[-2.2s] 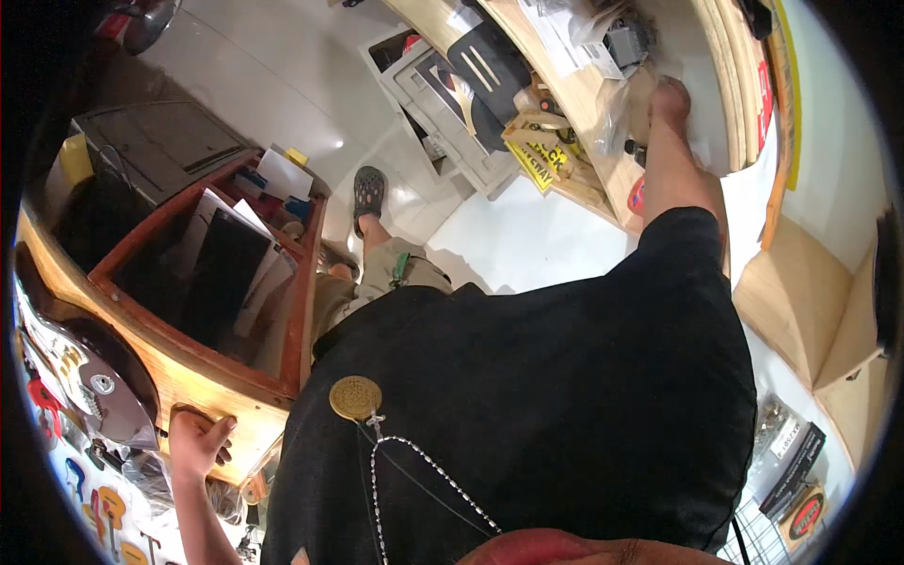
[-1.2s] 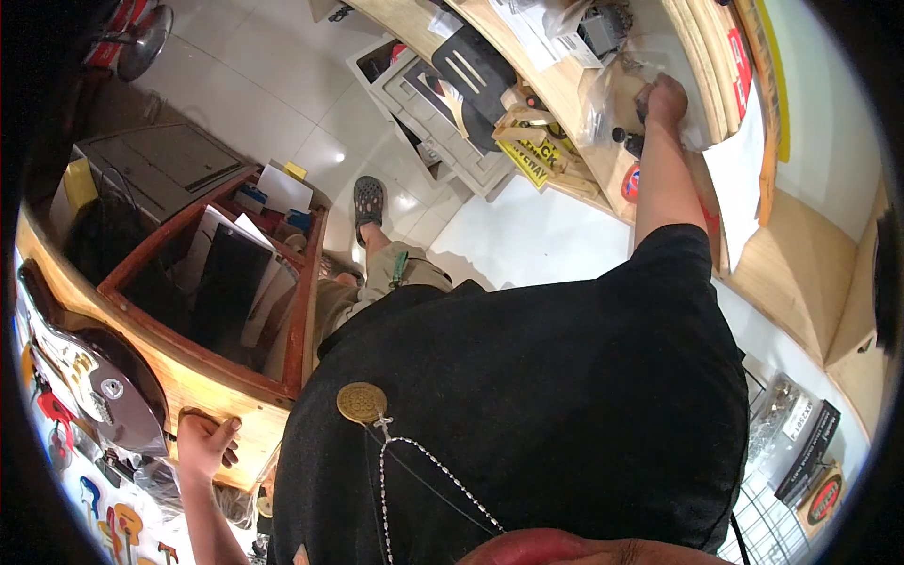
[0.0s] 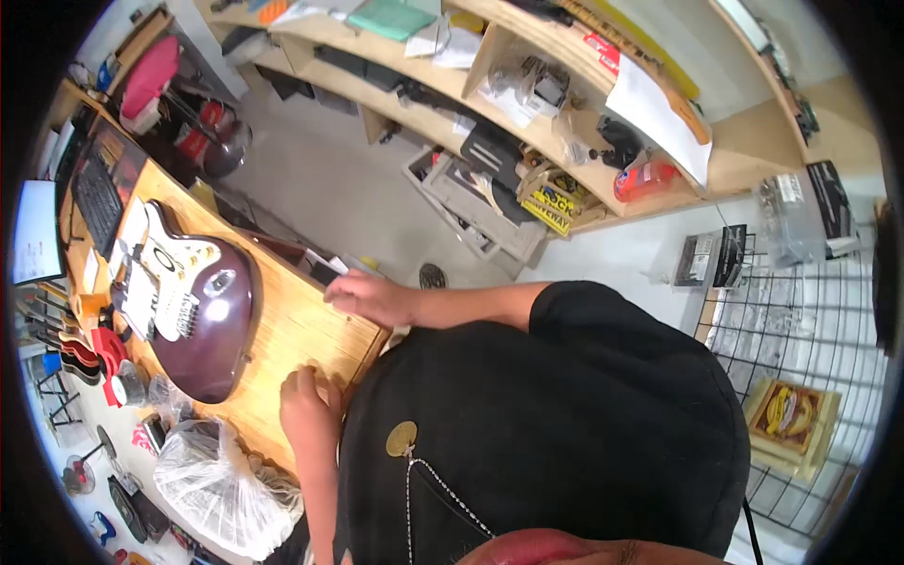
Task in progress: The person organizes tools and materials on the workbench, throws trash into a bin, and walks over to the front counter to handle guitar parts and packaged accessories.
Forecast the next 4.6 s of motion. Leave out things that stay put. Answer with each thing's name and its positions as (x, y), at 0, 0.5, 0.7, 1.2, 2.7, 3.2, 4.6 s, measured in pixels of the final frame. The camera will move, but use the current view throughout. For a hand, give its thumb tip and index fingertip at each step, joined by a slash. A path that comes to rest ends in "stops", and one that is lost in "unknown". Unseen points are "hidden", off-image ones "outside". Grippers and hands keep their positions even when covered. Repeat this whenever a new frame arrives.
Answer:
right hand: (338, 317)/(332, 297) (342, 356)/(326, 315) (336, 345)/(325, 306) (342, 354)/(313, 305) (344, 350)/(311, 300) (337, 353)/(313, 292) (332, 357)/(309, 294)

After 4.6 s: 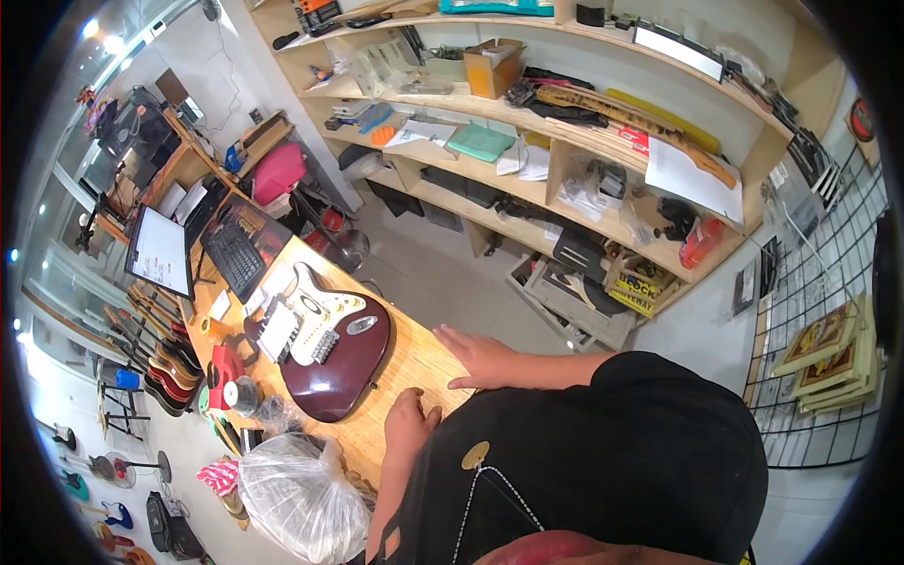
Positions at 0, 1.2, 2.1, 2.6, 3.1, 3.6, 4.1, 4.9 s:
left hand: (438, 411)/(418, 391) (436, 410)/(417, 394) (435, 410)/(416, 397) (437, 412)/(415, 393) (426, 410)/(406, 392) (425, 412)/(408, 400) (423, 410)/(411, 403) (420, 398)/(405, 390)

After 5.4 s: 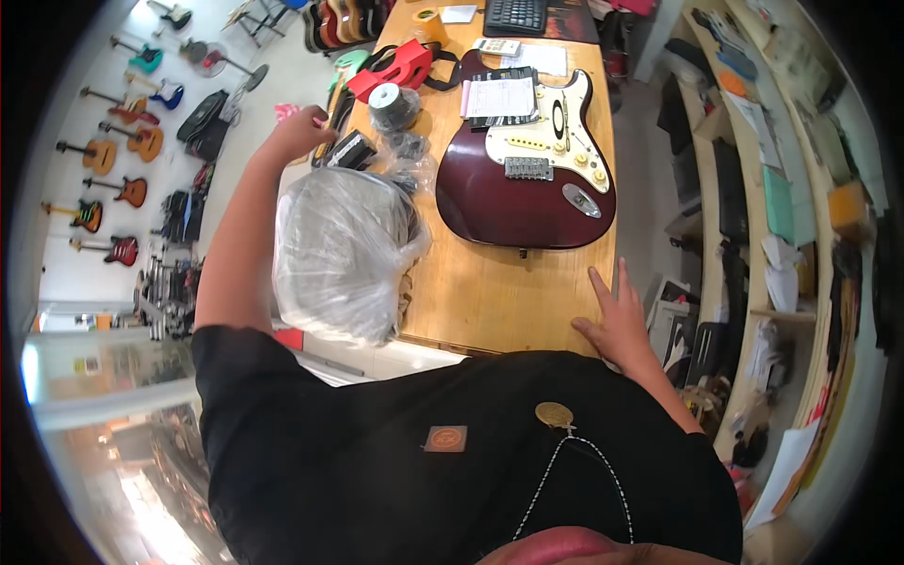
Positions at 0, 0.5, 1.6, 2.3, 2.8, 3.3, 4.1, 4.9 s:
left hand: (334, 139)/(324, 118) (333, 149)/(338, 122) (335, 144)/(321, 110) (340, 154)/(325, 149) (414, 313)/(409, 296) (492, 326)/(486, 307) stops
right hand: (582, 320)/(596, 269) (571, 320)/(601, 280) (570, 330)/(616, 298) (580, 320)/(626, 292) (568, 324)/(601, 286) (557, 330)/(595, 286) (550, 326)/(589, 286) (559, 317)/(588, 280)

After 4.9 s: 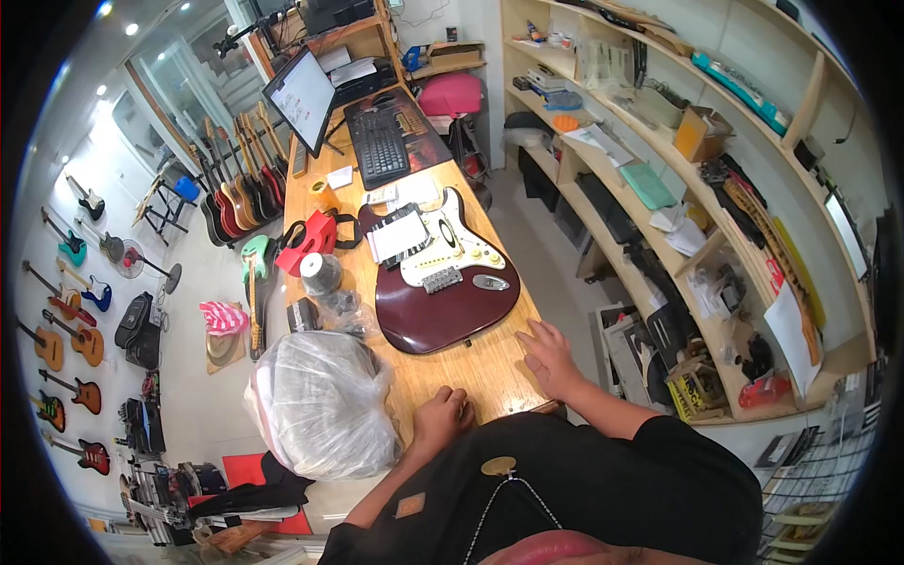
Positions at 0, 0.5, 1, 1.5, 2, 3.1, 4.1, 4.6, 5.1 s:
right hand: (519, 371)/(524, 333) (518, 377)/(532, 328) (515, 385)/(519, 339) (515, 393)/(527, 341) (513, 392)/(528, 341) (511, 391)/(525, 341) (514, 387)/(525, 338) stops

